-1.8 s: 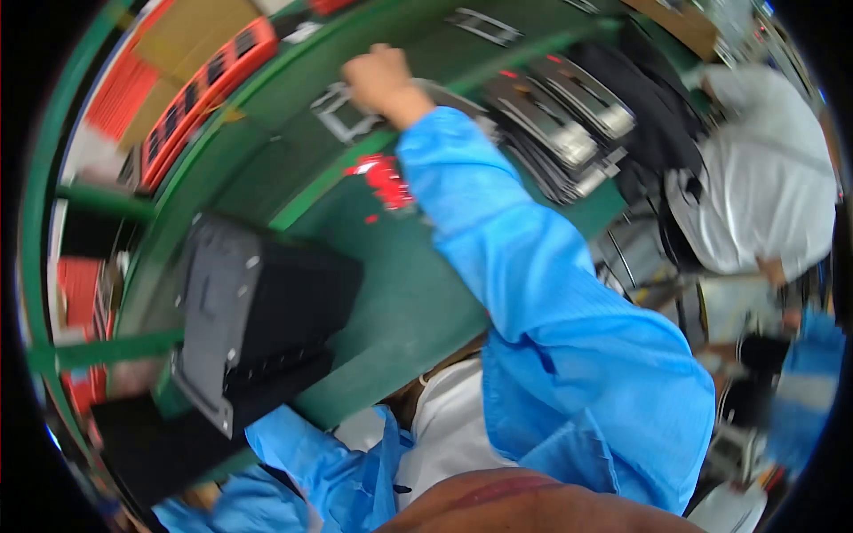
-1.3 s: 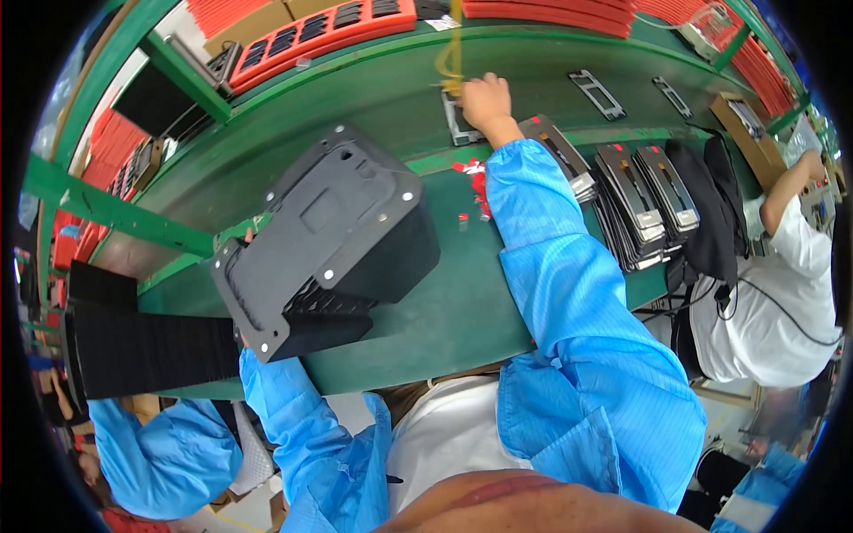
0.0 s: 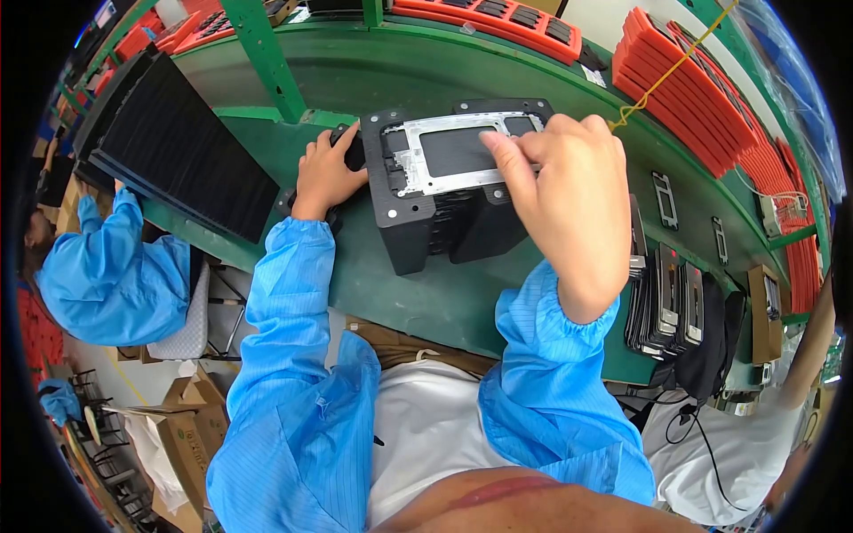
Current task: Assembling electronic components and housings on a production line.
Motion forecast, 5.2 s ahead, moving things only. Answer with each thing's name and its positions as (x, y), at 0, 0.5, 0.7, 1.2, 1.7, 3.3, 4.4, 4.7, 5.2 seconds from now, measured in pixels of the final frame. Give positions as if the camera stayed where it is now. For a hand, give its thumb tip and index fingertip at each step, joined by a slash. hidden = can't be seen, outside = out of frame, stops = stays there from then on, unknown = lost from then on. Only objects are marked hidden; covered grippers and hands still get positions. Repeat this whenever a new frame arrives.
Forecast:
silver phone mid-frame: (460, 151) (482, 150) stops
phone display panel: (618, 228) (618, 228) (607, 211) (619, 203) (640, 185) (455, 341) (470, 266) (463, 197) (461, 125)
left hand: (368, 170)/(355, 126) (342, 163)/(336, 134) (338, 165)/(331, 140) (341, 167)/(334, 143) (333, 139)/(327, 113) (396, 359)/(434, 342) (399, 292)/(480, 287) (368, 311)/(475, 225) (453, 162)/(446, 59)
right hand: (502, 141)/(530, 152) (642, 174)/(649, 180) (617, 212)/(630, 200) (614, 198)/(630, 191) (656, 178)/(663, 169) (599, 323)/(612, 311) (563, 311)/(545, 245) (510, 356)/(468, 319) (621, 102)/(596, 79)

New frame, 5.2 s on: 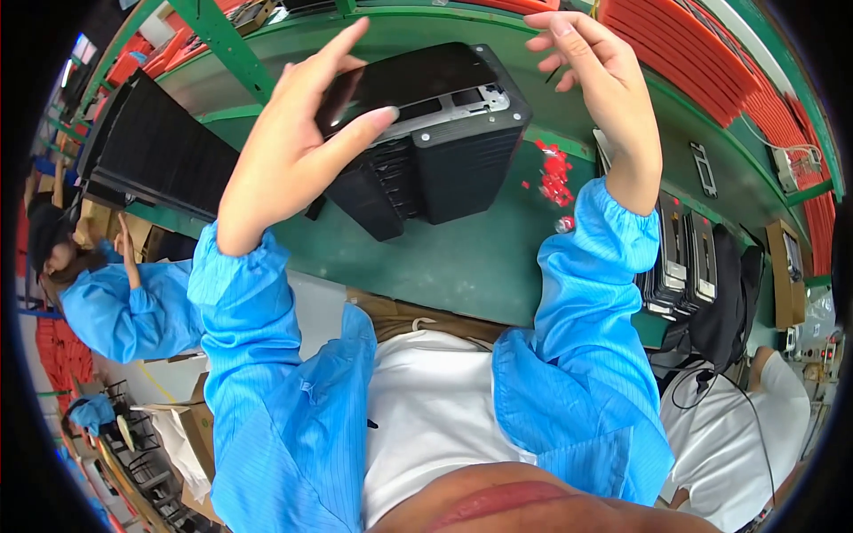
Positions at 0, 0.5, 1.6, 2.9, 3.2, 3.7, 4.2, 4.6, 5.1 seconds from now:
phone display panel: (400, 85) (424, 90) (416, 104) (394, 108) (394, 108) (394, 108) (394, 108) (394, 108) (337, 130)
black fixture tray: (420, 109) (420, 109) (420, 109) (403, 120) (414, 114) (418, 111) (416, 104) (418, 110) (325, 98)
thin tool on yellow cord: (553, 73) (553, 73) (553, 73) hidden (403, 174) (450, 165) (467, 129) (464, 150) (489, 133)
left hand: (384, 117)/(363, 28) (402, 117)/(416, 25) (339, 142)/(349, 82) (362, 183)/(356, 100) (384, 169)/(370, 96) (393, 166)/(377, 94) (404, 155)/(385, 89) (402, 153)/(383, 88) (282, 92)/(294, 81)
right hand: (558, 29)/(536, 16) (499, 77)/(488, 60) (491, 85)/(490, 55) (425, 239)/(404, 219) (432, 242)/(410, 223) (458, 221)/(445, 202) (504, 113)/(481, 128) (502, 151)/(478, 164) (516, 105)/(491, 121)

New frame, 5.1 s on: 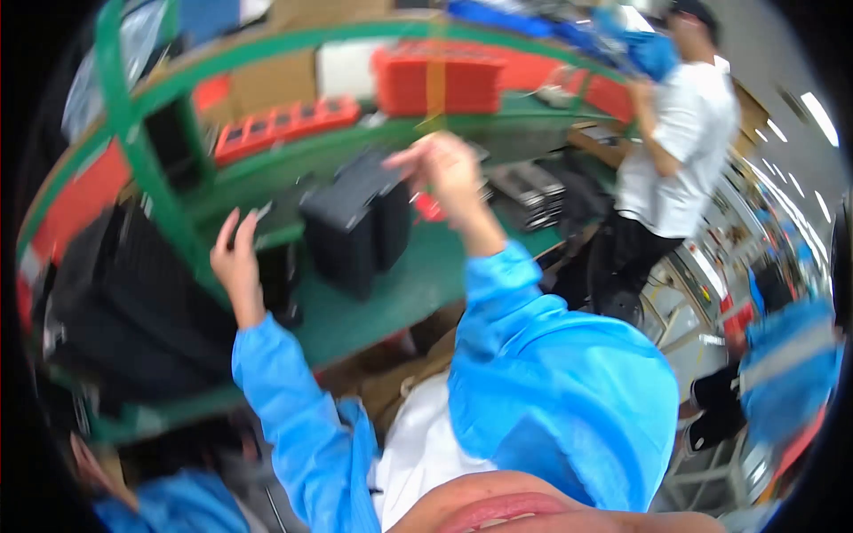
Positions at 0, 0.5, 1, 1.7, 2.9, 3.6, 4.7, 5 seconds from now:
phone display panel: (308, 222) (270, 260) stops
black fixture tray: (277, 213) (271, 267) stops
thin tool on yellow cord: (402, 177) (415, 155) (429, 132) stops
silver phone mid-frame: (429, 131) (429, 131) (429, 131) (429, 131) (416, 117) (361, 178) (376, 176) (376, 176)
left hand: (248, 214)/(242, 211) (296, 282)/(263, 272) (311, 286)/(258, 264) (285, 255)/(290, 249) (318, 216)/(334, 221) (309, 226)/(324, 225) (332, 302)/(344, 300) (409, 274)/(419, 274)
right hand: (429, 139)/(412, 159) (480, 135)/(462, 145) (471, 144)/(464, 134) (440, 233)/(439, 239) (437, 114)/(445, 114) (389, 166)/(396, 163) (468, 188)/(476, 178) (476, 192)/(477, 188)

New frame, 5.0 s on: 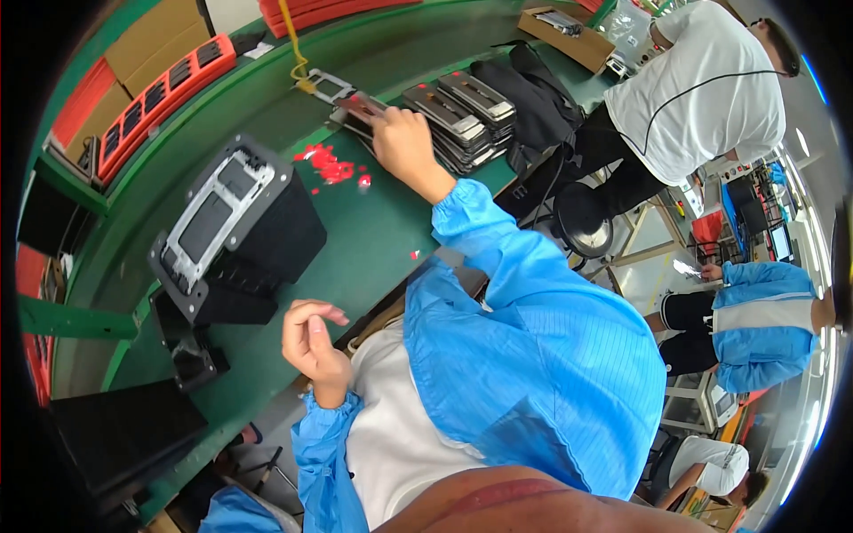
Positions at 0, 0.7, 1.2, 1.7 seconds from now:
phone display panel: (364, 109) (372, 247) (311, 293) (255, 270)
left hand: (305, 319)/(318, 308) (398, 279)/(367, 232) (313, 329)/(314, 270) (223, 335)/(248, 254)
right hand: (384, 132)/(385, 127) (380, 217)/(370, 210) (334, 163)/(344, 161) (321, 308)/(269, 299)

